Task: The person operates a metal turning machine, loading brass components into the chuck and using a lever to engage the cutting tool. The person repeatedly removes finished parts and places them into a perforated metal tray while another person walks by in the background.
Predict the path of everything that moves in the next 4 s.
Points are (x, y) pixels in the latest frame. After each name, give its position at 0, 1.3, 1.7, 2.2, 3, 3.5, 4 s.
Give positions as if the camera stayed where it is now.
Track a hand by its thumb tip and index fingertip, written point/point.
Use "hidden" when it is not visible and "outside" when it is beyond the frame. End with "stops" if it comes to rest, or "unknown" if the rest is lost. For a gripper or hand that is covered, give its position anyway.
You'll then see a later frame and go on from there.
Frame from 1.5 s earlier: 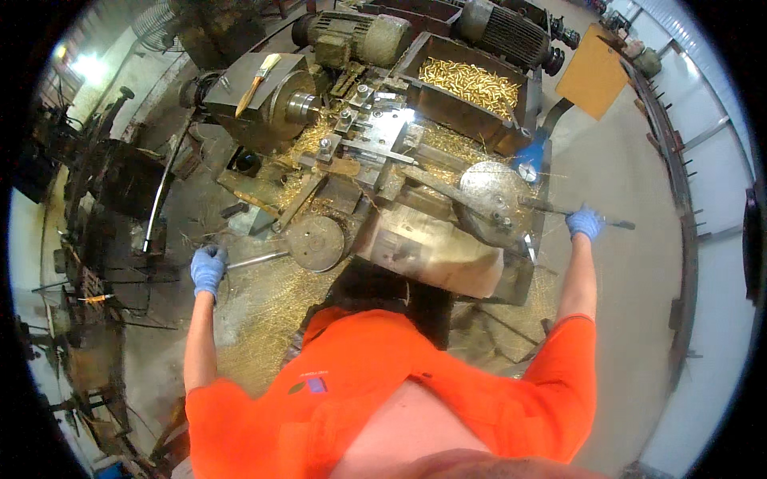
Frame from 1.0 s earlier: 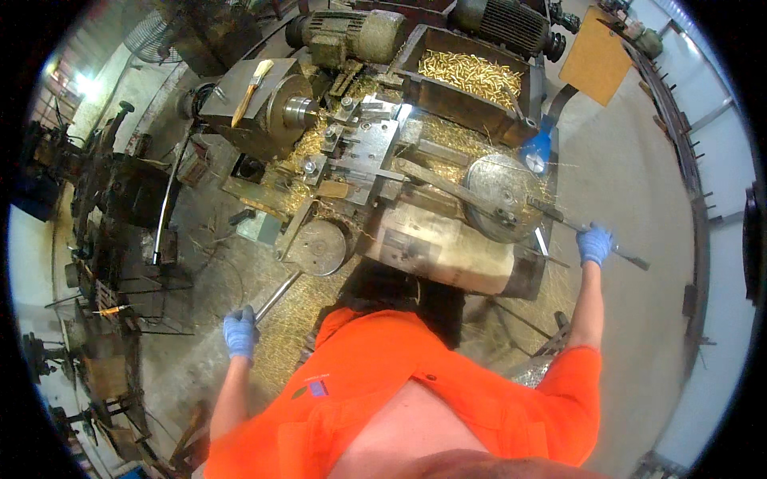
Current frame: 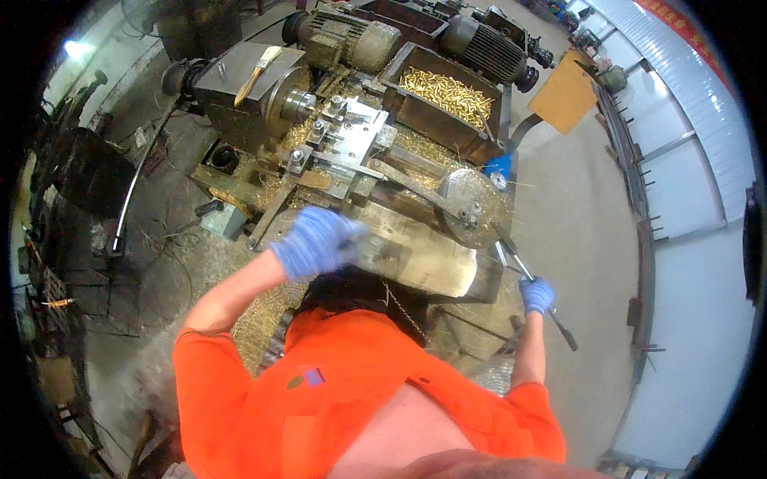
short chrome lever with brass tip: hidden (265, 269) (264, 269) (265, 268) (264, 269) (244, 299) (231, 232)
long steel lever with flat handle: (531, 281) (522, 278) (521, 282) (520, 287) (518, 291) (533, 219) (529, 216)
left hand: (358, 247)/(357, 233) (272, 275)/(259, 275) (272, 275)/(259, 275) (271, 274)/(261, 273) (271, 278)/(260, 274) (202, 304)/(212, 311) (193, 191)/(195, 197)
right hand: (524, 279)/(532, 282) (548, 331)/(556, 336) (545, 336)/(554, 340) (543, 343)/(550, 347) (527, 335)/(541, 335) (545, 238)/(552, 233) (539, 241)/(545, 236)

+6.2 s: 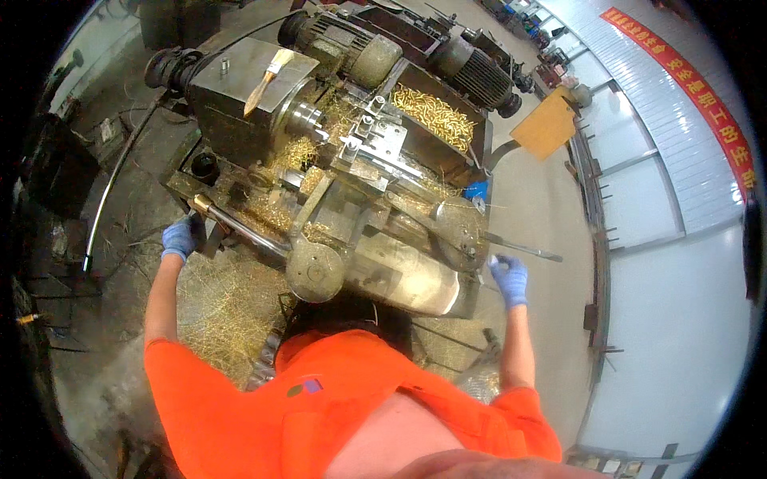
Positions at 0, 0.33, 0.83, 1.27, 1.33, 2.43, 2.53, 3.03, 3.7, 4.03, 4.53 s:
long curved lever with black tip: (114, 174) (114, 174) (115, 171) (112, 162) (115, 166) (146, 198) stops
small brass part: (327, 135) (327, 135) (325, 127) (323, 119) (321, 121) (380, 196) (386, 219) (409, 256) (402, 253) (401, 251) (403, 245)
left hand: (193, 232)/(188, 229) (136, 211)/(132, 197) (97, 238)/(89, 230) (88, 233)/(81, 229) (95, 235)/(87, 231) (195, 224)/(192, 220) (286, 213)/(286, 218) (426, 249)/(417, 261) (405, 265)/(413, 259) (408, 281)/(412, 267) (398, 253)/(404, 254)
right hand: (490, 259)/(497, 255) (450, 166)/(454, 168) (340, 102)/(352, 93) (321, 117)/(332, 97) (314, 127)/(328, 110) (385, 226)/(390, 213) (391, 252)/(397, 238) (417, 281)/(419, 268) (414, 301)/(419, 269) (408, 292)/(411, 265) (413, 279)/(412, 258)

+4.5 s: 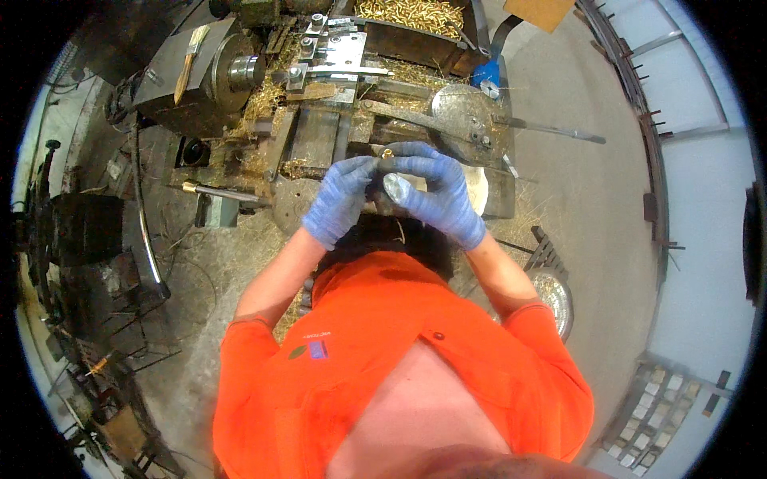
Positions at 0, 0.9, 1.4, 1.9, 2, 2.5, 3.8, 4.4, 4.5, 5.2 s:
wooden-handled paintbrush: (189, 62) (192, 56) (229, 60) (275, 66) (276, 44) (287, 38) (187, 59) stops
small brass part: (387, 153) (416, 129) hidden hidden hidden hidden hidden hidden hidden hidden
small brass part: hidden hidden hidden hidden hidden hidden hidden (487, 325) (490, 325) (472, 184)
left hand: (373, 164)/(385, 164) (200, 84)/(179, 76) (221, 84)/(218, 76) (275, 70)/(272, 69) (278, 54)/(275, 54) (280, 47)/(279, 44) (158, 73)/(154, 64) (142, 96)/(138, 93) (148, 98)/(146, 93) (454, 173)/(450, 182)
right hand: (389, 190)/(386, 166) (411, 145)/(421, 125) (421, 165)/(428, 151) (435, 181)/(442, 168) (439, 179)/(445, 168) (456, 192)/(462, 186) (531, 317)/(531, 323) (479, 332)/(488, 329) (485, 328)/(494, 327) (460, 220)/(470, 194)

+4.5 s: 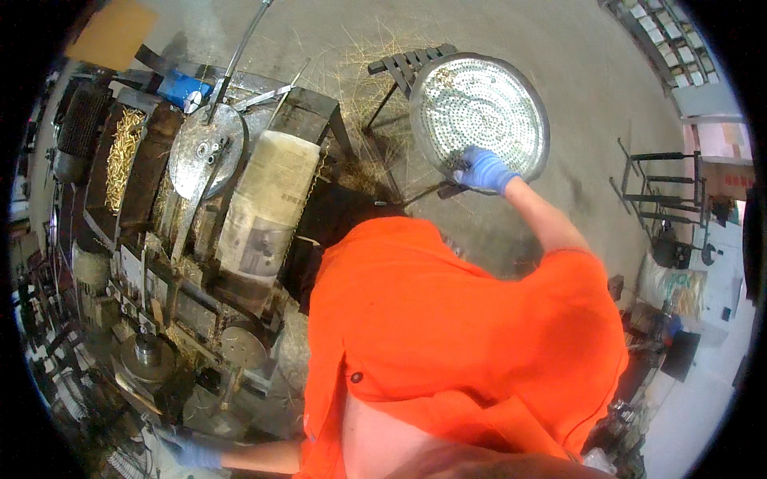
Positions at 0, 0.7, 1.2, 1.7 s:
small brass part: (460, 166) (217, 237) (218, 259) (193, 301)
left hand: (159, 431)/(156, 428) (209, 248)/(226, 239) (216, 263)/(228, 257) (190, 311)/(197, 301)
right hand: (459, 175)/(466, 161) (252, 258)/(226, 242) (241, 278)/(231, 264) (210, 301)/(203, 292)

